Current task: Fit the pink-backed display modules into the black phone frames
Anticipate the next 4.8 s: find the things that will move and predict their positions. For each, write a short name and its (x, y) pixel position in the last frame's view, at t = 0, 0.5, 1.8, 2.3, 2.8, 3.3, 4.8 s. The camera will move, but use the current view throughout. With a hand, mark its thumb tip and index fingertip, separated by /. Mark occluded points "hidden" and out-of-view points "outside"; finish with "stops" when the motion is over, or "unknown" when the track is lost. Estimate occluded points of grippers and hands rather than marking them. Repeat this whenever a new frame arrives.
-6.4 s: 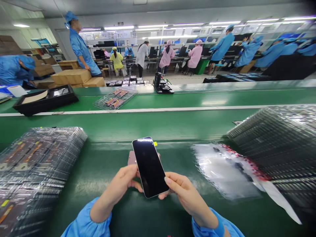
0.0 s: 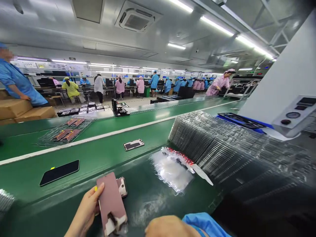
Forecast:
pink-backed display module: (112, 203) (106, 196) (148, 175) (145, 185) (127, 214) (126, 221) (122, 223)
black phone frame: (134, 145) (134, 145) (111, 151) (104, 209) (102, 232) (107, 228) (104, 225)
left hand: (111, 186)/(109, 191) (102, 186)/(101, 182) (107, 153)/(104, 148) (86, 216)/(94, 185) outside/(107, 197) outside/(112, 197) outside/(110, 198)

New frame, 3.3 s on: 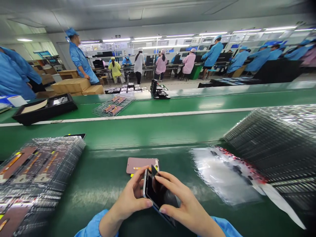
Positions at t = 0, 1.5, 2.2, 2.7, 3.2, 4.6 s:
pink-backed display module: (162, 194) (159, 194) (163, 192) (158, 193) (161, 180) (146, 164)
black phone frame: (156, 197) (154, 195) (158, 193) (157, 193) (160, 180) (147, 164)
left hand: (151, 205)/(149, 169) (152, 211)/(148, 169) (151, 216)/(148, 169) (138, 170)/(147, 167) (148, 181)/(156, 178) (147, 189)/(143, 202)
right hand: (161, 210)/(156, 178) (155, 218)/(151, 185) (157, 221)/(151, 187) (163, 188)/(158, 168) (167, 179)/(161, 186) (165, 178)/(154, 179)

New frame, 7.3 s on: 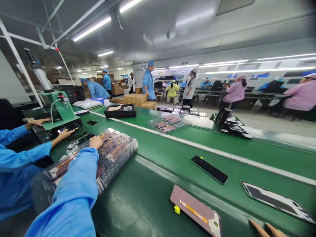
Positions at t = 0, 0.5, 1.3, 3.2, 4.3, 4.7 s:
pink-backed display module: (99, 139) (112, 129) outside (193, 221) outside outside
black phone frame: (276, 201) (276, 201) (276, 201) (276, 201) (276, 201) (193, 153)
left hand: (107, 138)/(104, 136) (113, 128)/(110, 130) (208, 232)/(208, 221) (188, 188)/(190, 193) (223, 183)/(218, 180) (176, 155)/(173, 146)

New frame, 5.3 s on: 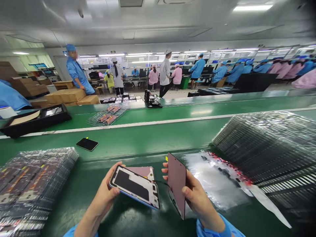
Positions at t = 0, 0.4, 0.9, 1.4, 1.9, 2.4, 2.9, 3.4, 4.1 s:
pink-backed display module: (177, 184) (167, 198) (159, 203) (153, 208) (152, 209) (151, 210) (152, 210) (149, 209) (142, 194)
black phone frame: (135, 187) (144, 210) (144, 210) (144, 208) (144, 209) (144, 210) (145, 209) (145, 207) (141, 194)
left hand: (118, 187)/(120, 163) (129, 221)/(134, 177) (136, 226)/(137, 178) (146, 232)/(140, 180) (148, 229)/(141, 180) (148, 228)/(142, 180) (149, 234)/(143, 180) outside/(141, 180) (124, 172)/(136, 169)
right hand: (184, 190)/(171, 165) (166, 220)/(157, 184) (158, 227)/(150, 191) (149, 228)/(144, 196) (149, 230)/(143, 197) (149, 231)/(143, 198) (149, 228)/(142, 200) (146, 236)/(141, 199) (155, 196)/(151, 206)

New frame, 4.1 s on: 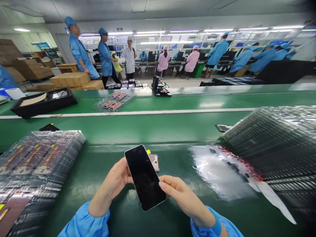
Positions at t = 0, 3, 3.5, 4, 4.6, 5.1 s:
pink-backed display module: (145, 178) (90, 130) stops
black phone frame: (145, 178) (90, 130) stops
pink-backed display module: (9, 215) hidden hidden hidden outside (148, 187)

